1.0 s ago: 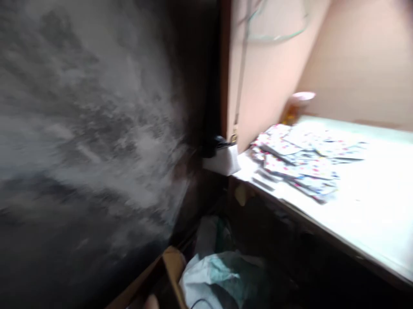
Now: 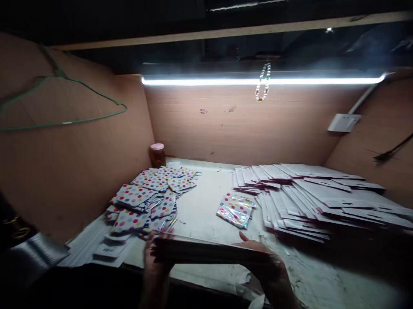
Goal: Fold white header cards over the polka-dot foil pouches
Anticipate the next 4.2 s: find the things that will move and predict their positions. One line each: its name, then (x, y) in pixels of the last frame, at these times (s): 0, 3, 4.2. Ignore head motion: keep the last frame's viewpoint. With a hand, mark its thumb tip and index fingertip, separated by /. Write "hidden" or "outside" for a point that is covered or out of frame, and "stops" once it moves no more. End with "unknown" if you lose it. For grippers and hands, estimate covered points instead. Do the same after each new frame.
stack of white header cards with pink edges: (210, 256) (215, 234) (214, 242)
stack of white header cards with pink edges: (210, 245) (216, 229) (214, 235)
right hand: (242, 257)/(241, 250) (215, 252)/(214, 245) (255, 251)/(250, 243)

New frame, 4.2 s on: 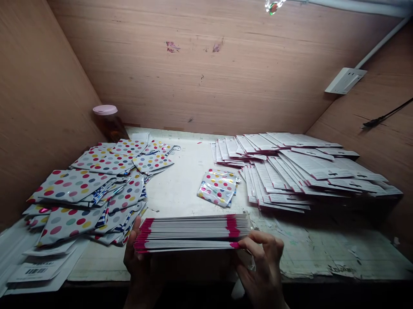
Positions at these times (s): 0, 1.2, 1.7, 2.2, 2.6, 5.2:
stack of white header cards with pink edges: (192, 244) (235, 285) (252, 278) (263, 283) (262, 280) outside
stack of white header cards with pink edges: (194, 226) (197, 209) stops
left hand: (158, 239)/(140, 222) (207, 271)/(201, 256) (238, 293)/(220, 273) (250, 286)/(227, 263) (239, 276)/(219, 255) (259, 294)/(245, 277)
right hand: (243, 246)/(239, 242) (286, 286)/(260, 265) (299, 267)/(309, 266) (314, 286)/(312, 291) outside/(343, 296) outside

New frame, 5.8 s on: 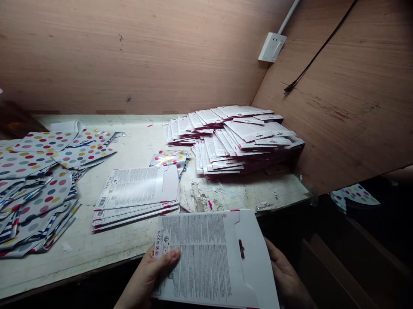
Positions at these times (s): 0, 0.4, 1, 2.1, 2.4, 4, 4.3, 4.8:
stack of white header cards with pink edges: (213, 259) (214, 262) (201, 254) (198, 250) (189, 242) (135, 143) stops
stack of white header cards with pink edges: (137, 195) (137, 195) (137, 195) (137, 195) (137, 195) (147, 195) (139, 197) (140, 228)
left hand: (181, 248)/(183, 240) (182, 251)/(182, 242) (176, 249)/(175, 244) (177, 248)/(172, 242) (171, 243)/(166, 235) (119, 176)/(109, 177) (113, 194)/(105, 188) (100, 233)/(91, 218)
right hand: (257, 254)/(246, 235) (254, 237)/(247, 236) (246, 237)/(234, 235) (244, 238)/(243, 247) (255, 246)/(258, 259) (180, 200)/(182, 193) (173, 197)/(177, 190) (165, 214)/(167, 200)

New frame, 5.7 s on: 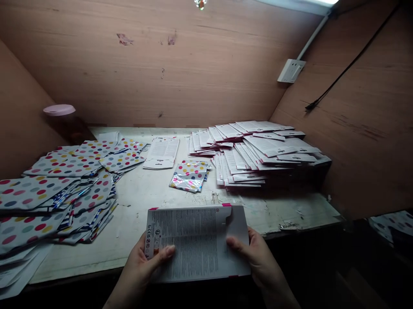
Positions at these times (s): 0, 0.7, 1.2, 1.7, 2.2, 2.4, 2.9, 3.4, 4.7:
stack of white header cards with pink edges: (197, 243) (225, 247) (223, 243) (224, 241) (217, 238) (225, 248) (224, 253) (226, 261) (217, 270)
left hand: (174, 243)/(167, 230) (204, 240)/(194, 228) (207, 242)/(193, 229) (215, 243)/(199, 228) (203, 238)/(189, 228) (207, 246)/(193, 231) (209, 269)/(197, 259) (209, 270)/(196, 249) unknown
right hand: (231, 237)/(226, 226) (260, 244)/(252, 239) (253, 244)/(259, 224) (263, 239)/(261, 244) (282, 256)/(274, 245) (266, 246)/(258, 227) (253, 245)/(253, 231) (258, 258)/(253, 246) (249, 252)/(247, 251)

